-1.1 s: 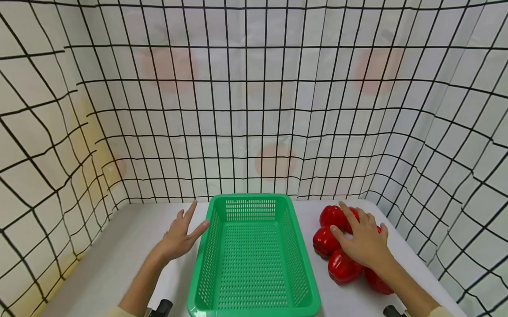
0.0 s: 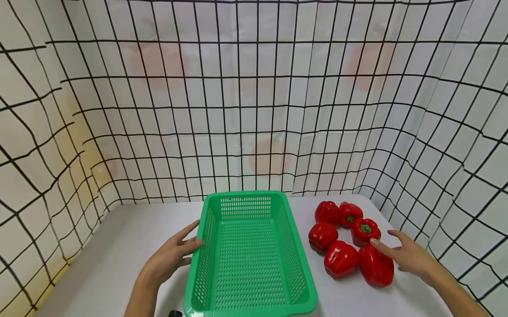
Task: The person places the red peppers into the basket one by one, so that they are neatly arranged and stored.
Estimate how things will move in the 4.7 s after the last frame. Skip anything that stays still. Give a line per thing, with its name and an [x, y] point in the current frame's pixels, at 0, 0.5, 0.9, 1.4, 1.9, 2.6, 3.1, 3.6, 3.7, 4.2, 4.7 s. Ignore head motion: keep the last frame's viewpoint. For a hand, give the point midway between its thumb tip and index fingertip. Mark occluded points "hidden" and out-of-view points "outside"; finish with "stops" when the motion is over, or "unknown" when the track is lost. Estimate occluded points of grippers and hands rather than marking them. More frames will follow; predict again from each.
red bell pepper: [376, 266] [376, 266] [377, 268] [383, 264] [380, 250] [345, 219] [307, 201] [265, 192] [259, 192] [233, 198] [228, 210]
right hand: [383, 237] [379, 250] [376, 253] [383, 254] [381, 242] [348, 215] [311, 197] [270, 188] [262, 188] [237, 194] [232, 208]

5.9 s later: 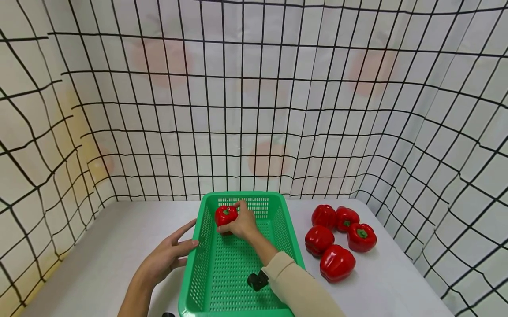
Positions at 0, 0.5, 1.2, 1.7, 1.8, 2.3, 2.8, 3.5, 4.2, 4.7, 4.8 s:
right hand: [230, 216] [229, 217] [230, 216] [230, 216] [230, 215] [229, 216] [232, 216] [245, 200] [324, 196] [364, 211] [368, 213]

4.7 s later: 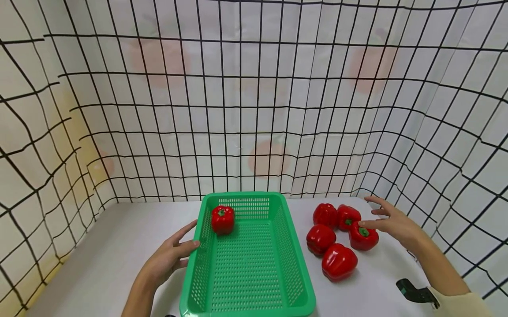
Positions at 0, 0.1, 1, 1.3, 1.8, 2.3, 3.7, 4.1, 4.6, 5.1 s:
red bell pepper: [364, 236] [364, 236] [364, 236] [364, 236] [364, 235] [362, 236] [317, 195] [287, 192] [263, 198] [254, 206]
right hand: [365, 209] [369, 212] [371, 224] [368, 227] [367, 229] [365, 229] [321, 190] [291, 186] [266, 191] [258, 201]

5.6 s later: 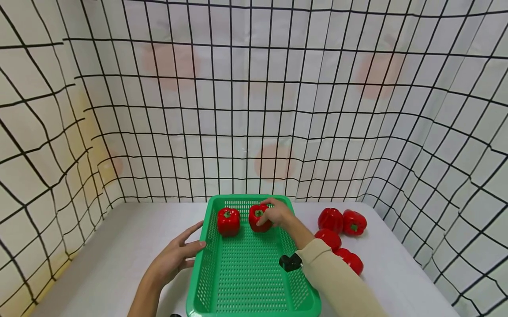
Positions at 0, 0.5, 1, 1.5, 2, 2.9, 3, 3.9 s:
right hand: [262, 213] [261, 216] [261, 218] [260, 217] [263, 207] [305, 202] [311, 204] [350, 232]

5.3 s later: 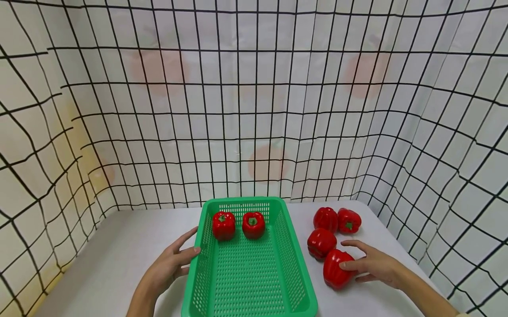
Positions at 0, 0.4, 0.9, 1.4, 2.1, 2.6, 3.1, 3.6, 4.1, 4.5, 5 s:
red bell pepper: [339, 269] [344, 266] [344, 262] [348, 255] [325, 228] [298, 220] [271, 221] [247, 225] [228, 234] [223, 240] [222, 241]
right hand: [345, 252] [347, 252] [345, 252] [351, 245] [329, 223] [302, 214] [275, 215] [249, 219] [231, 230] [225, 235] [225, 237]

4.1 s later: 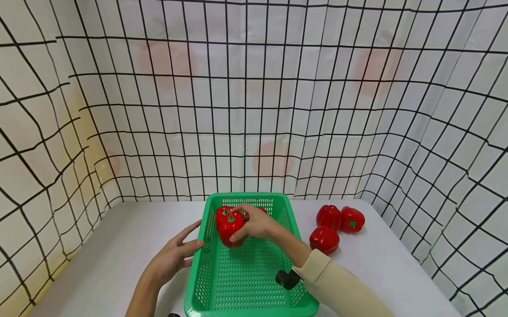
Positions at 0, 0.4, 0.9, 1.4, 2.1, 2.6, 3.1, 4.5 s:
red bell pepper: [232, 229] [226, 234] [226, 235] [226, 237] [225, 241] stops
right hand: [234, 225] [228, 230] [228, 232] [228, 234] [229, 238] [229, 238] [231, 237] [291, 210]

